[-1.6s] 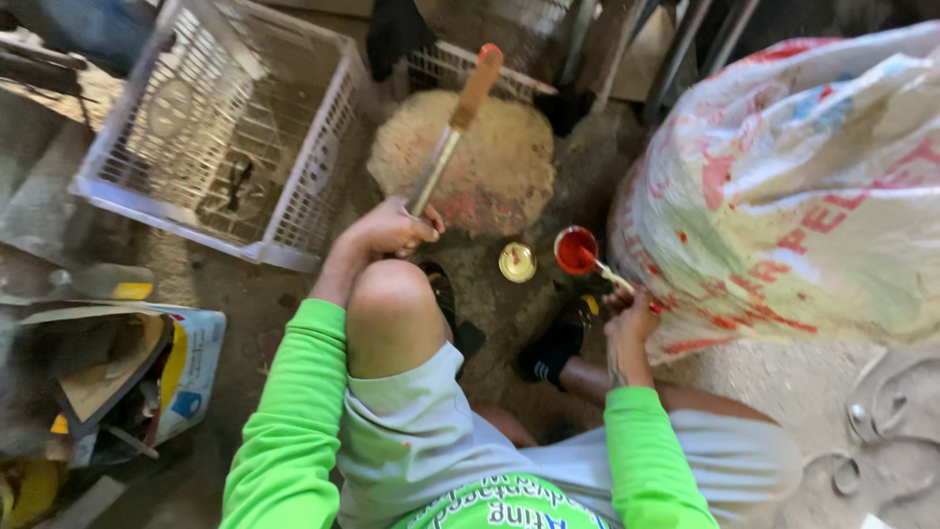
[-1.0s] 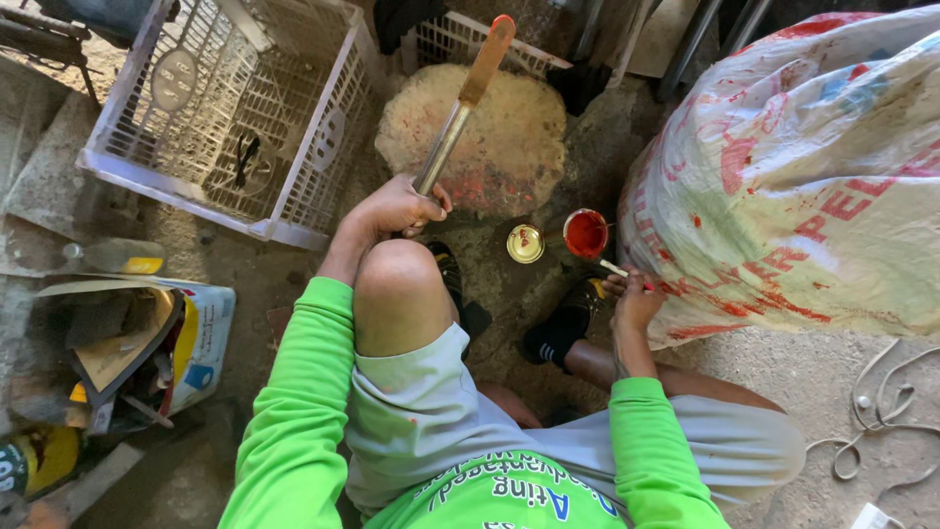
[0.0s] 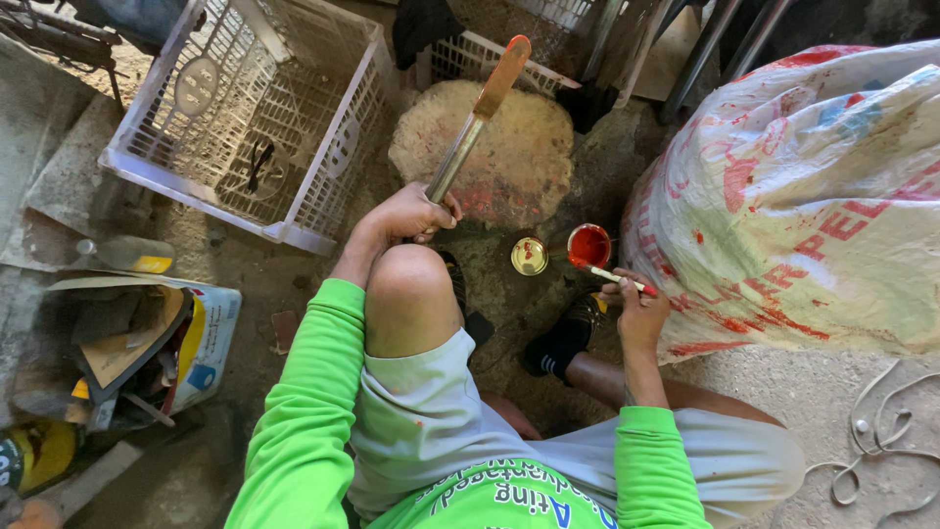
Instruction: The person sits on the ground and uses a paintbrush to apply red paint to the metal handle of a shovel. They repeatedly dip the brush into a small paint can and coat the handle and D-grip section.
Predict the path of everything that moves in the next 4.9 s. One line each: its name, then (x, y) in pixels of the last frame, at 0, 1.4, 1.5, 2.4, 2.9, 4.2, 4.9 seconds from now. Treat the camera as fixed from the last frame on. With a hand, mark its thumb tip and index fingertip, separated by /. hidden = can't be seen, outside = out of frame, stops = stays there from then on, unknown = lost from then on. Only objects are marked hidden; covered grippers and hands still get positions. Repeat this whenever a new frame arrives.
metal shovel with red D-grip: (452, 162) (455, 170) (456, 172) (459, 178) (458, 178) (433, 162) (406, 146)
paintbrush with pale yellow handle: (608, 275) (616, 158) (612, 162) (538, 145) (562, 111) (567, 52) (484, 111)
left hand: (451, 225)/(456, 217) (454, 231)/(459, 223) (456, 230)/(460, 225) (459, 231)/(463, 225) (459, 231)/(464, 226) (439, 219)/(444, 213) (419, 195)/(401, 214)
right hand: (626, 280)/(617, 273) (679, 176)/(653, 158) (674, 178)/(649, 160) (563, 153)/(556, 135) (597, 127)/(590, 110) (616, 63)/(610, 40) (517, 112)/(507, 96)

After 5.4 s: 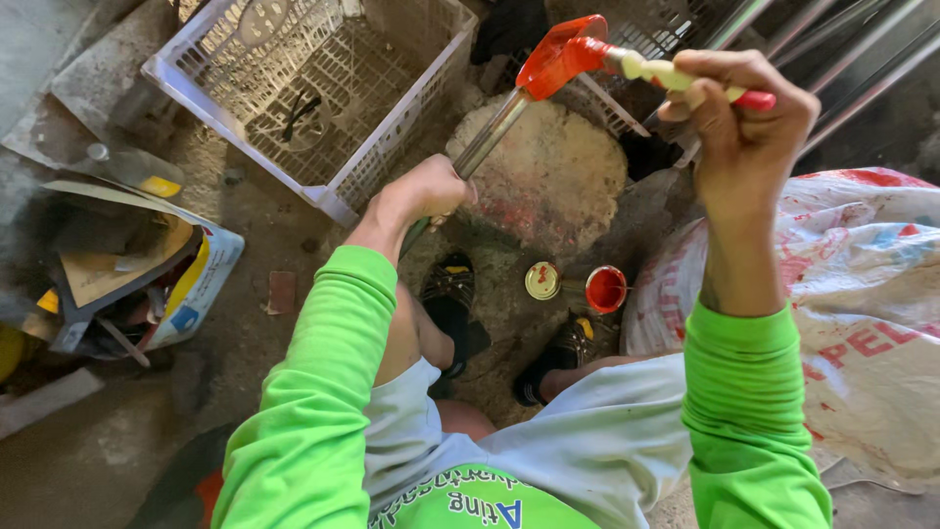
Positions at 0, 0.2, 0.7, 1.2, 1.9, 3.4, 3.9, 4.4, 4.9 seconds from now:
paintbrush with pale yellow handle: (652, 71) (676, 62) (622, 111) (593, 115) (631, 93) (604, 118) (701, 63) (704, 54) (598, 148)
left hand: (475, 196)/(465, 201) (475, 194)/(462, 201) (475, 190)/(463, 199) (474, 188)/(462, 201) (475, 187)/(461, 200) (464, 181)/(461, 192) (467, 180)/(461, 193) (475, 180)/(460, 195) (467, 180)/(460, 190)
right hand: (694, 72)/(683, 67) (721, 71)/(711, 53) (622, 157)/(632, 128) (591, 165)/(597, 132) (632, 140)/(637, 106) (652, 130)/(641, 107) (769, 70)/(744, 51) (794, 49)/(759, 37) (616, 181)/(622, 154)

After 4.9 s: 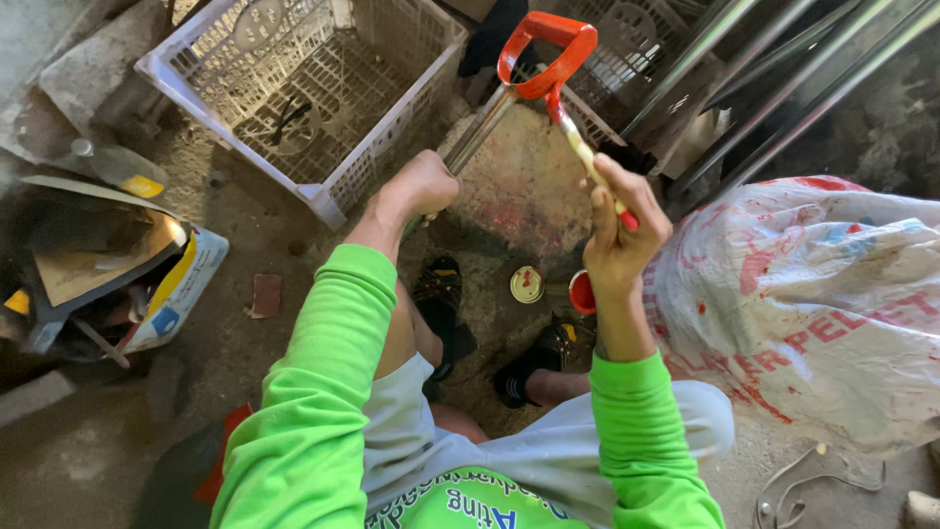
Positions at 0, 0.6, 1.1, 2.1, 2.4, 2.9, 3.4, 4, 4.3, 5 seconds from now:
metal shovel with red D-grip: (467, 144) (462, 140) (467, 150) (469, 154) (470, 156) (465, 155) (455, 130) (438, 132) (444, 139) (465, 150)
paintbrush with pale yellow handle: (583, 150) (609, 167) (590, 145) (621, 160) (599, 143) (582, 133) (621, 143) (587, 175) (591, 162) (706, 123)
left hand: (452, 185)/(444, 195) (440, 177)/(440, 174) (451, 188)/(444, 179) (455, 189)/(448, 178) (455, 189)/(450, 179) (447, 190)/(443, 180) (438, 192)/(431, 192) (439, 152)/(429, 148) (446, 178)/(451, 173) (463, 197)/(467, 195)
right hand: (600, 180)/(604, 156) (645, 198)/(640, 172) (623, 154)/(613, 139) (666, 177)/(655, 158) (641, 156)/(629, 140) (621, 136)/(608, 125) (649, 158)/(641, 142) (611, 205)/(605, 179) (611, 193)/(609, 167) (717, 147)/(718, 122)

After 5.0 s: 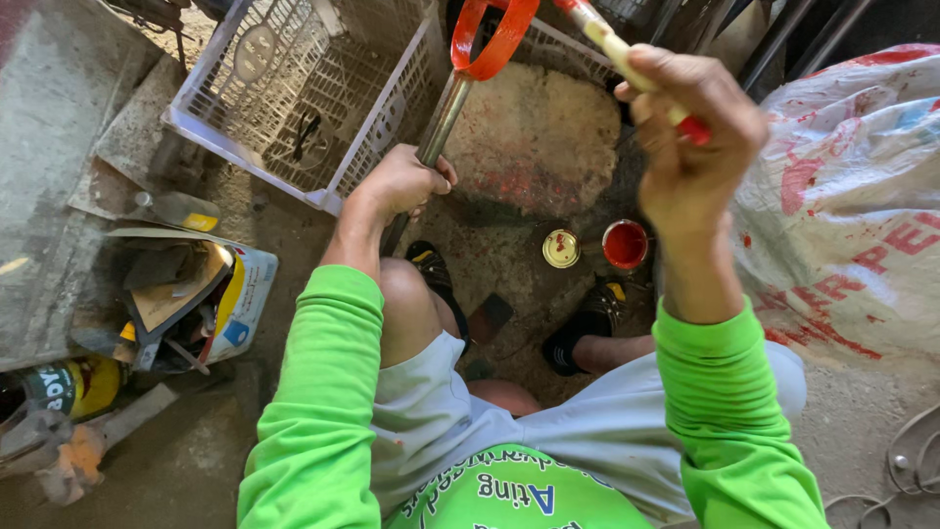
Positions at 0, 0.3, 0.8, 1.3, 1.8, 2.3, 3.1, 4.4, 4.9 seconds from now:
metal shovel with red D-grip: (436, 140) (436, 144) (426, 145) (426, 154) (425, 157) (425, 157) (425, 162) (480, 191) (468, 194)
paintbrush with pale yellow handle: (624, 59) (595, 151) (662, 253) (642, 257) (645, 263) (645, 265) (644, 262) (643, 279) (639, 276)
left hand: (447, 187)/(451, 184) (449, 187)/(450, 184) (447, 180)/(449, 178) (447, 184)/(449, 181) (447, 184)/(449, 182) (446, 185)/(448, 182) (446, 190)/(449, 185) (480, 229)/(481, 227) (471, 222)/(470, 218)
right hand: (643, 82)/(639, 53) (627, 183)/(624, 166) (674, 247)/(667, 253) (652, 253)/(645, 254) (652, 257)/(645, 255) (654, 262)/(648, 258) (649, 262)/(644, 258) (652, 284)/(647, 276) (652, 276)/(646, 269)

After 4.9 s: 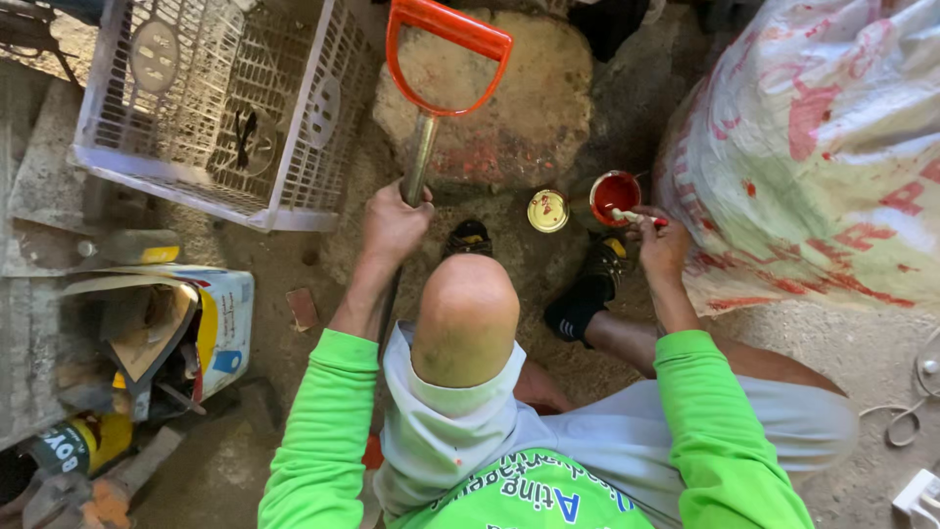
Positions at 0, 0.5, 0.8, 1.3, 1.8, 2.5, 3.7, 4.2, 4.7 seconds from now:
metal shovel with red D-grip: (417, 169) (411, 196) (402, 188) (395, 181) (402, 181) (401, 184) (393, 135) (315, 284) (251, 404)
paintbrush with pale yellow handle: (630, 216) (648, 216) (648, 229) (654, 236) (622, 231) (631, 227) (619, 234) (640, 208) (126, 468)
left hand: (428, 202)/(425, 197) (438, 237)/(445, 233) (433, 224)/(430, 222) (423, 213)/(420, 212) (427, 213)/(422, 213) (426, 214)/(422, 216) (430, 159)/(417, 171) unknown
right hand: (645, 215)/(637, 207) (678, 221)/(670, 219) (673, 230)/(672, 231) (674, 236)/(667, 231) (617, 241)/(615, 223) (631, 240)/(629, 223) (620, 239)/(618, 223) (633, 213)/(627, 203) (616, 221)/(609, 210)

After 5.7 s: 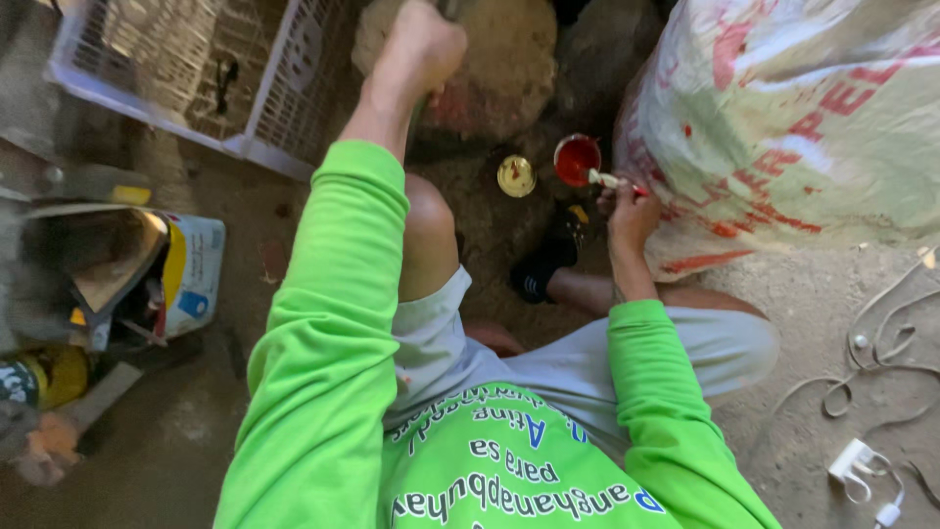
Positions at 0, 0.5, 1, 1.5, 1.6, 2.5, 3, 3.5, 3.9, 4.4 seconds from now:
metal shovel with red D-grip: (438, 22) outside (440, 8) (393, 55) (393, 86) (413, 65) (377, 59) (261, 90) (236, 80) (246, 93)
paintbrush with pale yellow handle: (605, 179) (620, 131) (694, 10) (700, 7) (674, 31) outside outside outside outside (694, 11)
left hand: (449, 26)/(448, 47) (430, 34)/(428, 53) (437, 35)/(433, 33) (416, 102)/(414, 101) (406, 98)/(400, 94) (410, 103)/(390, 85) (376, 96)/(353, 81) (282, 100)/(258, 98) (273, 102)/(261, 102) (284, 101)/(259, 107)
right hand: (624, 175)/(615, 171) (664, 147)/(648, 135) (795, 47)/(744, 12) (807, 67)/(758, 33) (784, 53)/(744, 24) outside outside outside (811, 12)/outside (811, 42)/(741, 25)

